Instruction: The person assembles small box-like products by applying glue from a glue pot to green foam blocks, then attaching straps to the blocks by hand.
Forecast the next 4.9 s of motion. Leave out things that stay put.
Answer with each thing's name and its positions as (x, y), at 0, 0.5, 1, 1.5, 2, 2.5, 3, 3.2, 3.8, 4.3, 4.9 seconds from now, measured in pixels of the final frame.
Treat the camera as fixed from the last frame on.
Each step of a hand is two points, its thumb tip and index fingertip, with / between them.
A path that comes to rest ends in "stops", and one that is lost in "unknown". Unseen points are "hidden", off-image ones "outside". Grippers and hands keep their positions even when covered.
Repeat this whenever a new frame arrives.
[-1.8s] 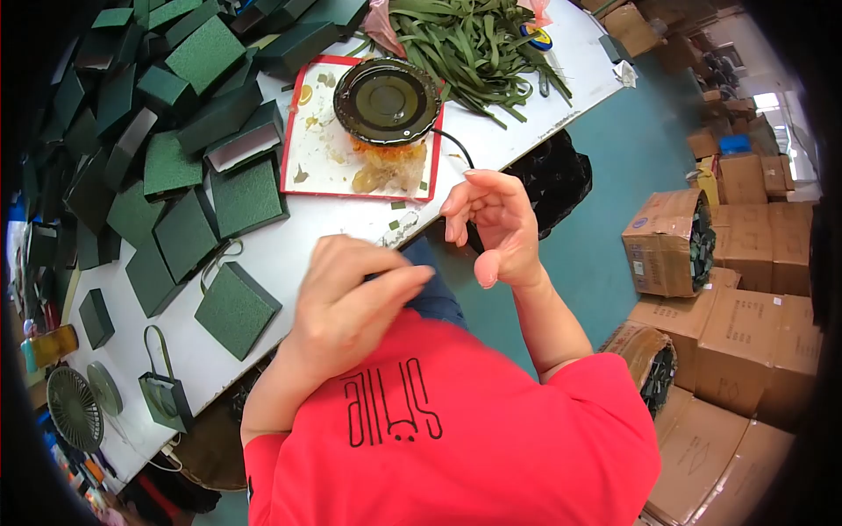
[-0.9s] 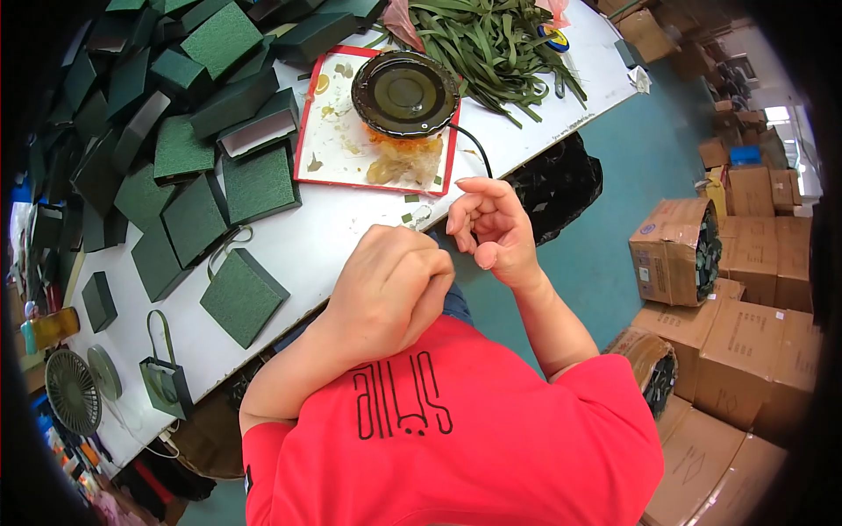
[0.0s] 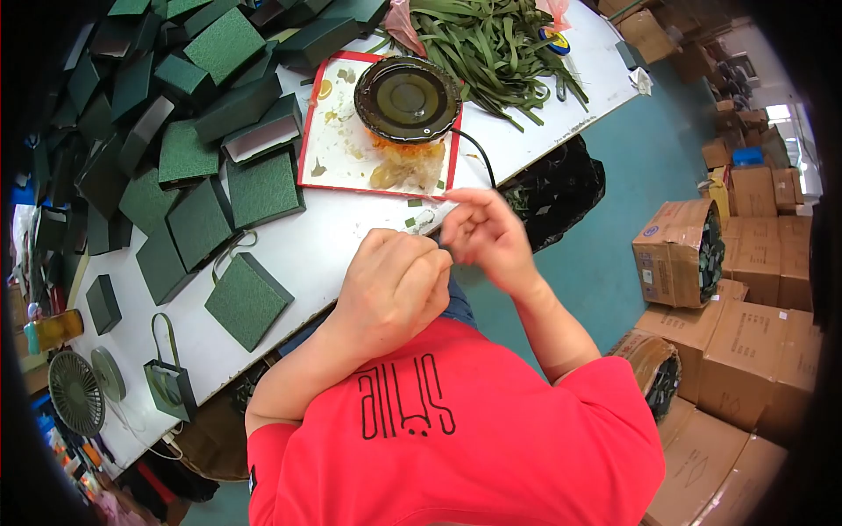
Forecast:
green box with ribbon handle: (249, 301) (249, 301) (257, 299) (242, 306) (263, 283) (270, 279) (275, 278) (276, 280) (279, 295) (293, 300) (273, 278)
green ribbon strap: hidden hidden (509, 106) (510, 162) (455, 161) (441, 145) (449, 145) (443, 167) (338, 303) (338, 294) (338, 281)
left hand: (436, 264)/(443, 261) (438, 298)/(446, 291) (229, 297)/(227, 281) (229, 319)/(216, 310) (303, 321)/(290, 280) (293, 318)/(277, 256) (303, 306)/(278, 250) (313, 314)/(276, 250) (329, 324)/(292, 242) (326, 329)/(310, 255) (324, 305)/(273, 232)
right hand: (470, 231)/(453, 189) (476, 114)/(468, 98) (505, 112)/(504, 105) (505, 187)/(500, 188) (461, 159)/(457, 162) (443, 139)/(441, 148) (447, 144)/(451, 156) (444, 170)/(447, 179) (339, 307)/(356, 307) (349, 310)/(369, 315) (360, 313)/(358, 333)

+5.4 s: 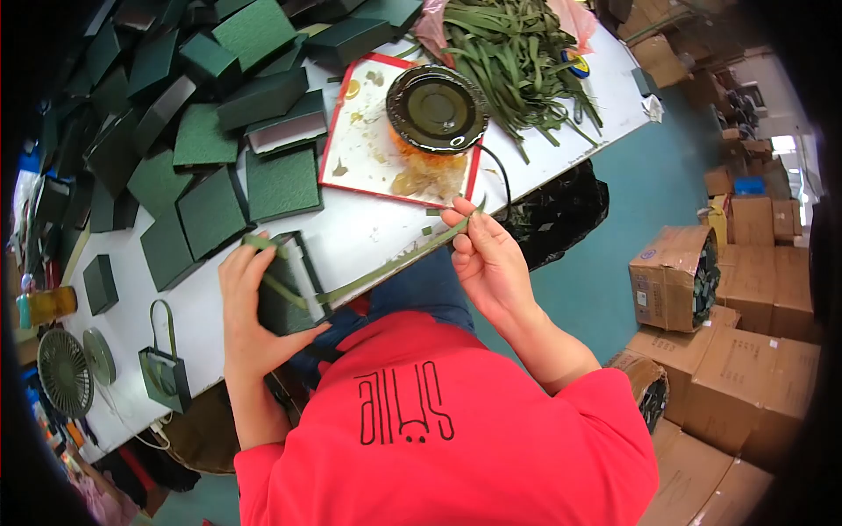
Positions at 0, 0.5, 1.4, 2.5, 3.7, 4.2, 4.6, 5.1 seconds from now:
green box with ribbon handle: (288, 284) (300, 286) (327, 289) hidden (340, 301) (338, 298) (330, 298) (320, 290)
green ribbon strap: (401, 259) (404, 269) (422, 265) (427, 246) (404, 322) (404, 311) (381, 295) (363, 282)
left hand: (316, 321)/(273, 249) (321, 323)/(285, 250) (348, 327)/(321, 253) unknown
right hand: (480, 215)/(455, 201) (486, 190)/(463, 188) (489, 184)/(459, 177) (466, 150)/(458, 166) (372, 265)/(388, 279) (375, 256)/(378, 275) (404, 226)/(393, 232) (402, 253)/(404, 263)

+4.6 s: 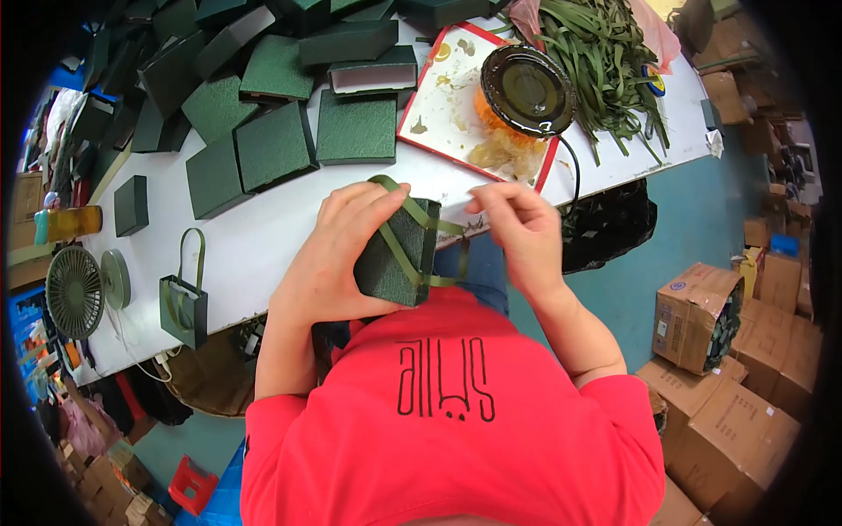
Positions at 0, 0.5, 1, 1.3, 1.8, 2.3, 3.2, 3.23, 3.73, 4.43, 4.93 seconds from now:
green box with ribbon handle: (397, 252) (388, 242) (150, 300) (164, 322) (170, 328) stops
green textured box: (214, 179) (214, 179) (214, 179) (214, 179) (215, 172) (224, 202) (336, 232) (346, 233) (357, 225) (357, 226) (379, 235)
green ribbon strap: (463, 258) (451, 240) (191, 244) (185, 237) (194, 229) stops
green ribbon strap: hidden hidden hidden hidden hidden (606, 141) (590, 189) (586, 193) (554, 145) (548, 134) (492, 214)
left hand: (399, 294)/(408, 197) (396, 281)/(391, 184) (203, 287)/(138, 266) (168, 307)/(135, 309) (231, 180)/(207, 153) (241, 214)/(204, 178) (344, 275)/(323, 184) (347, 276)/(333, 188) (363, 268)/(352, 183) (363, 267)/(352, 183) (384, 282)/(374, 181)
right hand: (485, 196)/(471, 199) (478, 222)/(475, 233) (628, 178)/(616, 169) (635, 171)/(629, 182) (609, 152)/(618, 143) (608, 148)/(611, 141) (606, 222)/(604, 204) (594, 207)/(589, 191) (560, 149)/(551, 156) (554, 136)/(551, 151) (497, 217)/(496, 228)

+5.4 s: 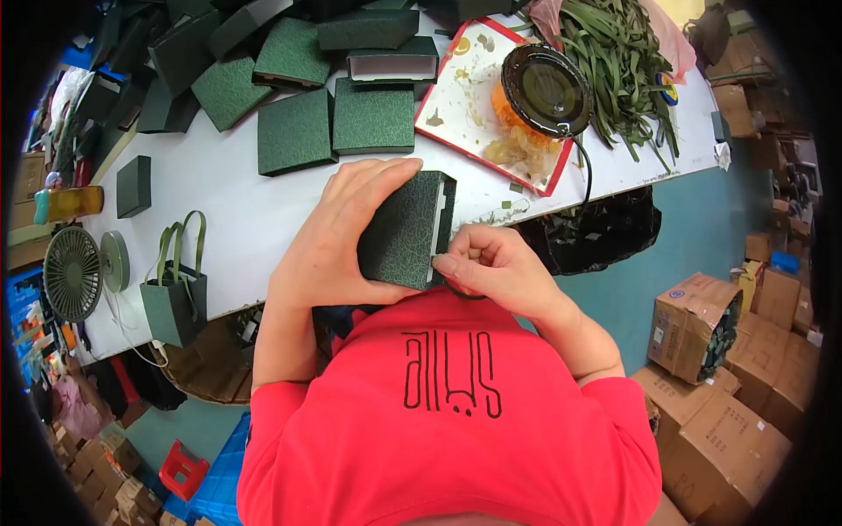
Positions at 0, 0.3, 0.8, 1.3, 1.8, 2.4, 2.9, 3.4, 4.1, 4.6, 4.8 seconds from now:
green textured box: (405, 230) (417, 239) (398, 206) (391, 225) (369, 226) (405, 231) (409, 230) (404, 232) (416, 253) (404, 242) (407, 243)
green ribbon strap: (463, 293) (459, 270) (451, 230) (492, 223) (482, 223) (497, 213) (496, 211) (479, 255) (457, 285) (463, 220) (477, 234)
left hand: (406, 279)/(418, 168) (405, 279)/(432, 184) (406, 253)/(398, 148) (395, 267)/(383, 166) (371, 268)/(360, 172) (402, 271)/(409, 179) (401, 272)/(411, 180) (399, 279)/(412, 174) (407, 291)/(438, 197) (395, 287)/(419, 186) (397, 289)/(418, 184)
right hand: (439, 265)/(454, 275) (436, 265)/(456, 279) (498, 258)/(480, 268) (556, 199)/(533, 181) (589, 184)/(571, 170) (570, 152)/(550, 155) (564, 138)/(547, 151) (528, 195)/(517, 208) (458, 231)/(472, 248) (480, 205)/(455, 185) (505, 191)/(488, 174)

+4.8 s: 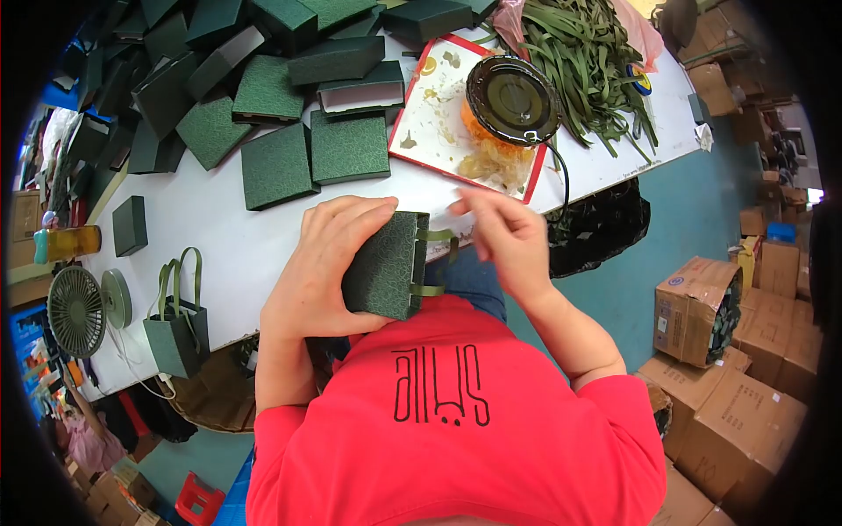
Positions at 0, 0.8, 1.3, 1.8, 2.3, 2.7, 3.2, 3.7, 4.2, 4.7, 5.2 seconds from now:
green textured box: (387, 266) (400, 281) (387, 269) (399, 271) (393, 266) (393, 266) (393, 266) (387, 263) (399, 272) (362, 255) (315, 242)
green ribbon strap: (453, 250) (437, 301) (452, 268) (445, 287) (445, 275) (442, 273) (444, 274) (443, 261) (441, 287) (445, 268) hidden
left hand: (383, 309)/(389, 210) (391, 313)/(420, 235) (383, 311)/(395, 218) (390, 308)/(421, 229) (385, 306)/(404, 220) (384, 307)/(405, 219) (385, 308)/(408, 222) (383, 305)/(395, 218) (386, 308)/(417, 231) (363, 294)/(370, 220) (445, 276)/(459, 255)
right hand: (478, 206)/(461, 191) (428, 248)/(445, 254) (486, 195)/(473, 188) (429, 241)/(432, 245) (439, 236)/(438, 231) (444, 240)/(447, 237) (440, 240)/(446, 235) (481, 207)/(465, 196) (439, 238)/(443, 241) (471, 217)/(463, 209) (478, 280)/(474, 279)

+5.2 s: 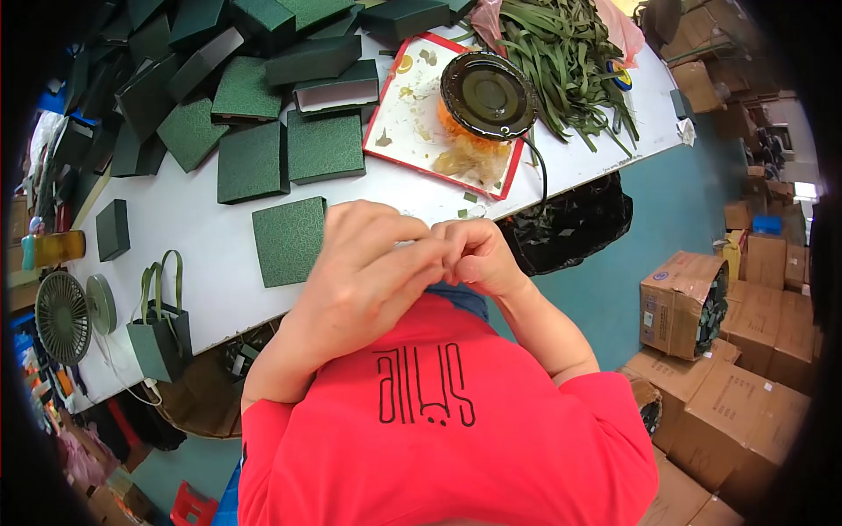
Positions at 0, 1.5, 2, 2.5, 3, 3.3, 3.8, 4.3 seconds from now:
small yellow jar: (621, 84) (621, 84) (621, 84) (620, 75) (675, 91) (622, 197) (544, 229) (525, 230)
blue jar lid: (618, 75) (618, 75) (618, 75) (615, 67) (679, 94) (635, 198) (562, 233) (577, 221)
left hand: (418, 272)/(431, 250) (446, 248)/(453, 240) (484, 291)/(496, 290) (484, 285)/(484, 279) (501, 275)/(514, 259) (561, 265)/(569, 179) (524, 217)/(526, 192) (485, 176)/(537, 225)
right hand: (453, 275)/(450, 274) (468, 239)/(449, 269) (653, 156)/(642, 162) (614, 79)/(617, 54) (673, 81)/(683, 95) (641, 181)/(613, 150) (545, 262)/(569, 204) (550, 226)/(560, 189)

